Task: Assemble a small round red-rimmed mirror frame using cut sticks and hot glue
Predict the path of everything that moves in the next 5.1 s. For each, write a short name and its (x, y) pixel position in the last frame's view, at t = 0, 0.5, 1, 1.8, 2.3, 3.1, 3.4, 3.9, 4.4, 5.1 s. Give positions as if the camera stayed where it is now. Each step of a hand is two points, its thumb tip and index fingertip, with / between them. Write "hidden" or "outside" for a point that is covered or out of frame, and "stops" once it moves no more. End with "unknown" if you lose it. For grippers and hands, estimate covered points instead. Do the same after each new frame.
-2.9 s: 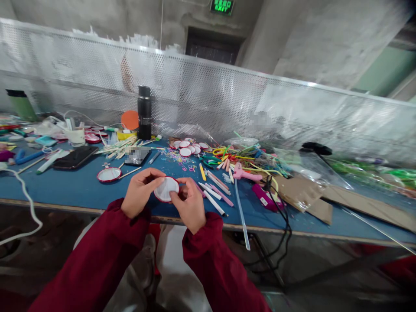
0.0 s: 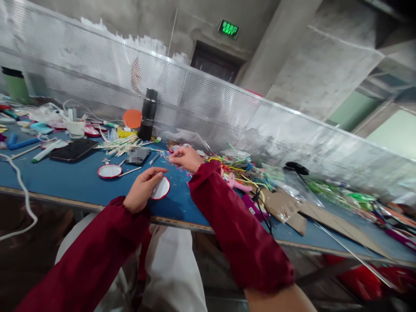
round red-rimmed white mirror frame: (160, 187) (158, 187) (161, 192) (157, 188) (163, 178) (165, 181) stops
left hand: (166, 173)/(167, 172) (162, 167)/(165, 171) (170, 173)/(164, 176) (164, 169)/(162, 175) (165, 174)/(159, 165) (167, 177)/(164, 170) stops
right hand: (169, 162)/(171, 162) (167, 168)/(167, 169) (163, 171)/(165, 173) (173, 168)/(171, 156) (160, 190)/(168, 165) (157, 195)/(166, 172) (156, 196)/(166, 172) stops

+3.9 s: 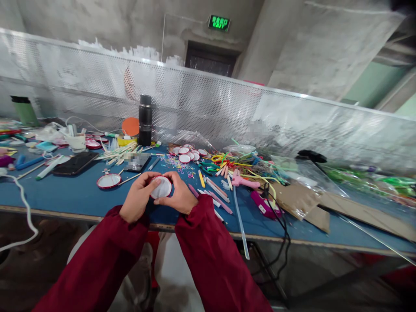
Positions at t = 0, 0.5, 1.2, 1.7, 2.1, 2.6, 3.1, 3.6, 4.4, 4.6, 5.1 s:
left hand: (163, 179)/(160, 176) (163, 180)/(160, 177) (161, 179)/(160, 177) (160, 178)/(160, 177) (153, 175)/(151, 172) (153, 175)/(152, 173) (152, 175)/(152, 173) (154, 176)/(153, 173) (158, 176)/(157, 175) stops
right hand: (154, 202)/(162, 178) (152, 204)/(162, 179) (152, 204)/(162, 179) (153, 203)/(161, 179) (175, 175)/(181, 169) (192, 166)/(192, 166) (193, 186)/(192, 189) (213, 220)/(214, 226) (192, 168)/(191, 169) (184, 162)/(183, 162) unknown

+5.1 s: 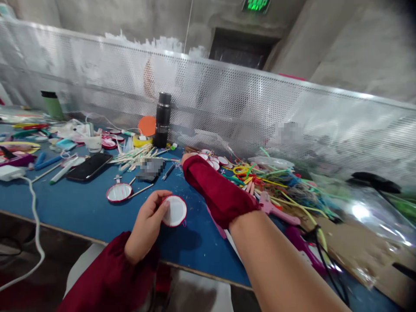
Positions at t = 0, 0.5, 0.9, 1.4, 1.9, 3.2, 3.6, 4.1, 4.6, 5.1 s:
round red-rimmed white mirror frame: (174, 211) (174, 211) (171, 210) (166, 203) (166, 204) (182, 215) (176, 206) (177, 212) stops
left hand: (170, 200)/(171, 195) (170, 202)/(171, 191) (168, 205)/(176, 197) (165, 204)/(170, 193) (164, 204)/(169, 192) (189, 209)/(187, 207) (181, 202)/(179, 205) stops

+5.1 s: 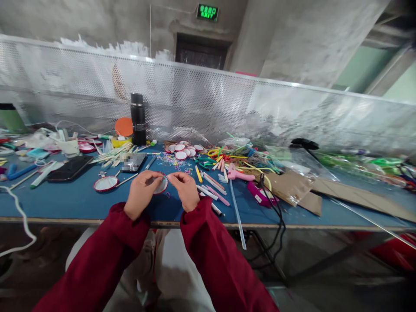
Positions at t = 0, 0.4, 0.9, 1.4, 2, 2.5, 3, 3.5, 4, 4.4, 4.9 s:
left hand: (162, 177)/(163, 178) (163, 178)/(163, 179) (158, 176)/(159, 177) (159, 176)/(159, 177) (160, 177)/(160, 178) (158, 178)/(163, 169) (162, 175)/(162, 169) (163, 177)/(166, 175) (156, 177)/(157, 180) (160, 179)/(164, 179) (160, 177)/(157, 169)
right hand: (169, 176)/(169, 178) (170, 175)/(170, 180) (177, 174)/(176, 177) (178, 172)/(180, 172) (180, 171)/(179, 175) (177, 173)/(176, 176) (172, 174)/(171, 177) (168, 177)/(167, 180) (165, 184)/(168, 191) (169, 179)/(167, 164) (150, 200)/(165, 168)

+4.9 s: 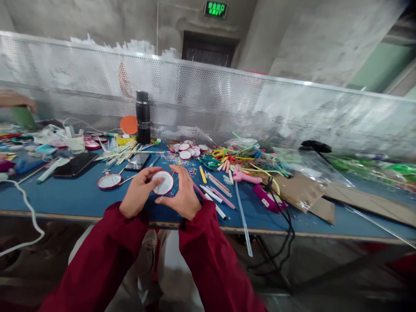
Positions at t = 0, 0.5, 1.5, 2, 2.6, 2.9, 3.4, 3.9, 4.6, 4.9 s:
round red-rimmed white mirror frame: (162, 183) (165, 187) (165, 187) (154, 177) (154, 177) (153, 177) (162, 185) stops
left hand: (164, 177)/(161, 169) (168, 181)/(166, 173) (165, 177)/(167, 174) (151, 168)/(148, 167) (149, 169)/(146, 167) (148, 169)/(146, 167) (161, 175)/(160, 172) (160, 176)/(159, 173) (160, 176)/(159, 172) (157, 174)/(156, 171)
right hand: (153, 200)/(169, 168) (153, 208)/(165, 175) (154, 201)/(166, 178) (155, 194)/(157, 197) (154, 194)/(156, 195) (159, 191)/(156, 193) (158, 193)/(165, 169) (155, 197)/(164, 171) (154, 197)/(164, 172) (157, 194)/(161, 180)

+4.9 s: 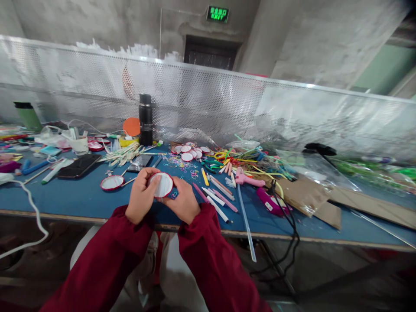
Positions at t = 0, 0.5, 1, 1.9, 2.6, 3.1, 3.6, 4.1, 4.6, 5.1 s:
round red-rimmed white mirror frame: (162, 185) (155, 179) (157, 180) (161, 186) (163, 186) (162, 186) (161, 186) (162, 187) (167, 185) (166, 185)
left hand: (159, 175)/(158, 173) (150, 171)/(148, 169) (152, 171)/(150, 169) (167, 180)/(164, 174) (158, 172)/(165, 174) (165, 178)/(165, 174) (161, 174)/(164, 174) (160, 173)/(165, 174) (175, 194)/(169, 172) (171, 193)/(169, 174)
right hand: (159, 196)/(163, 182) (159, 196)/(154, 194) (170, 185)/(167, 185) (167, 186)/(169, 193) (168, 185)/(171, 192) (168, 184)/(170, 192) (169, 183)/(169, 191) (169, 182)/(170, 192) (176, 178)/(176, 190) (176, 178)/(176, 190)

